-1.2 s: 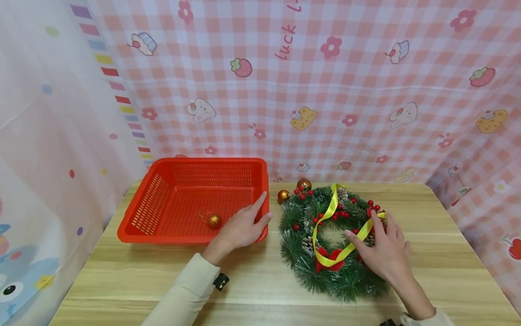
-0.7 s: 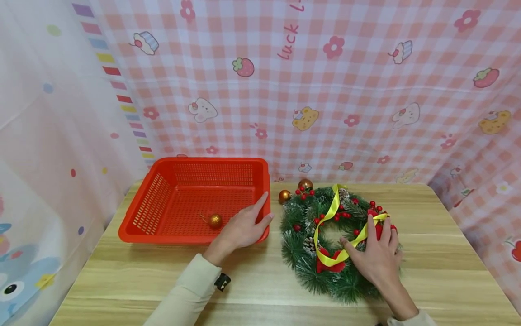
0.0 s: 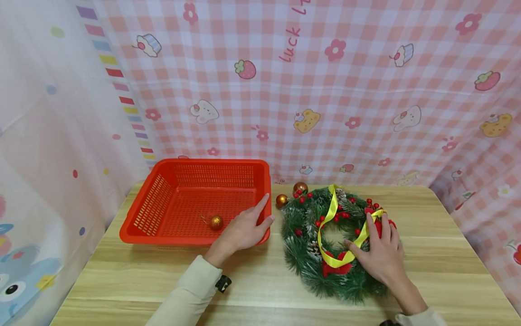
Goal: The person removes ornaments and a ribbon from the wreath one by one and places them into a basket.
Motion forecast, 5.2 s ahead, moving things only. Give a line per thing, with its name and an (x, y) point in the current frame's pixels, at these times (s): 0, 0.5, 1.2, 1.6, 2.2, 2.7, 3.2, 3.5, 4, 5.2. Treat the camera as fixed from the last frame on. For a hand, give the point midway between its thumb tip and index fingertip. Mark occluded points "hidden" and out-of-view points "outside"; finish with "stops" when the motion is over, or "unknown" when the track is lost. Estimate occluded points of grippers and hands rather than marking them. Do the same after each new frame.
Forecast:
yellow satin ribbon: (335, 264) (347, 265) (352, 269) (347, 268) (351, 261) (362, 257) (365, 255) stops
small gold ball ornament: (282, 201) (277, 209) (275, 214) (275, 215) (275, 218) (278, 235) (280, 241) hidden hidden (285, 240)
shiny copper ball ornament: (300, 189) (291, 194) (287, 198) (287, 197) (285, 200) (281, 211) stops
left hand: (269, 203) (270, 203) (270, 203) (269, 203) (270, 203) (270, 203) (271, 205) (291, 216) (296, 225) (289, 227)

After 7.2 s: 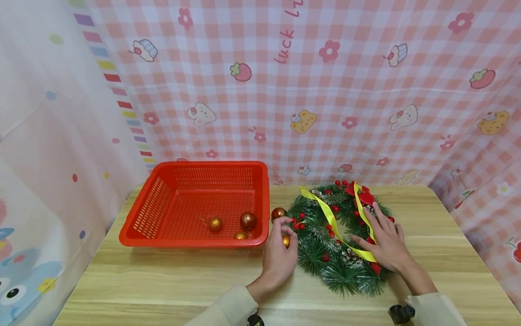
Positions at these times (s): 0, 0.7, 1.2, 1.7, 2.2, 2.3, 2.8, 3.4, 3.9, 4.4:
small gold ball ornament: (285, 242) (285, 237) (280, 238) (261, 227) (235, 215) (230, 214) (222, 211) (219, 225) (217, 237) (217, 237)
left hand: (292, 224) (293, 221) (291, 220) (273, 209) (246, 198) (241, 197) (233, 196) (238, 200) (262, 207) (267, 210)

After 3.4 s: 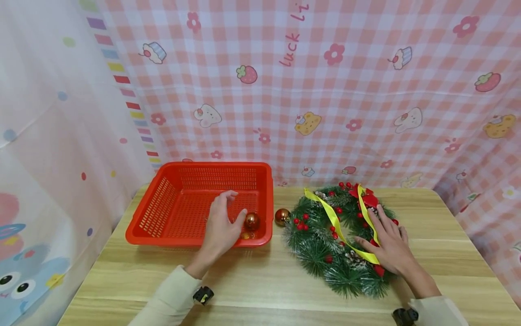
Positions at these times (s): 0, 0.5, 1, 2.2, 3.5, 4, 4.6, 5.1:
yellow satin ribbon: (369, 257) (369, 257) (371, 256) (350, 249) (367, 244) stops
small gold ball ornament: (223, 225) (221, 236) stops
shiny copper ball ornament: (282, 217) (282, 217) (282, 217) (281, 222) (292, 252) stops
left hand: (242, 201) (266, 207) (271, 210) (271, 211) (272, 212) (305, 240) stops

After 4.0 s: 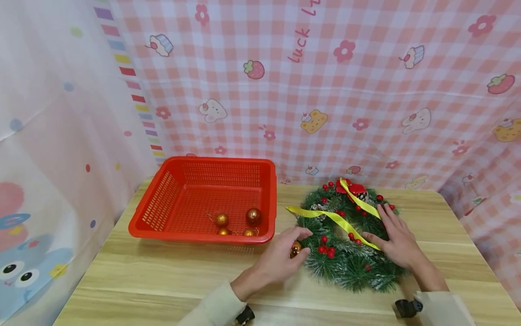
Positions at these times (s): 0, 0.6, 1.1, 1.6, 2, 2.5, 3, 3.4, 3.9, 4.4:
shiny copper ball ornament: (295, 249) (298, 249) (296, 249) (304, 256) (305, 260) (296, 247) (298, 247) (301, 247) (305, 247) (307, 249)

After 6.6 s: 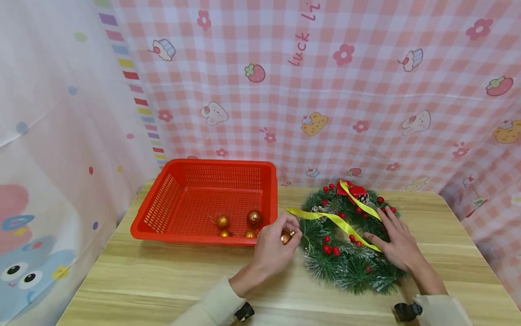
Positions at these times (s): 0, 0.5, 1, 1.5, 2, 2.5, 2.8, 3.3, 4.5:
shiny copper ball ornament: (286, 237) (259, 222) (229, 209) (225, 207) (244, 221) stops
left hand: (297, 227) (271, 212) (242, 200) (237, 199) (240, 197) (260, 199) (275, 205) (277, 208) (333, 219)

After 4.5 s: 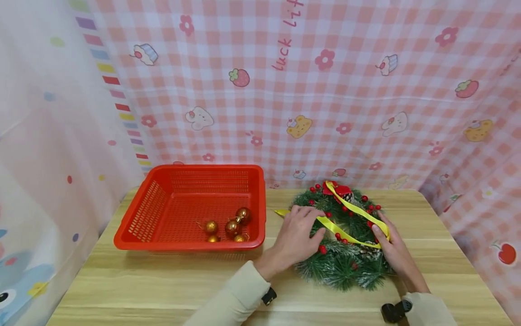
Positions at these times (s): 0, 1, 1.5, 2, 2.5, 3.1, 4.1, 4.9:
yellow satin ribbon: (364, 244) (362, 239) (354, 222) (324, 202) (299, 186) (250, 166) (178, 176) (186, 201)
left hand: (321, 220) (345, 227) (335, 211) (310, 191) (281, 176) (226, 157) (157, 153) (175, 181)

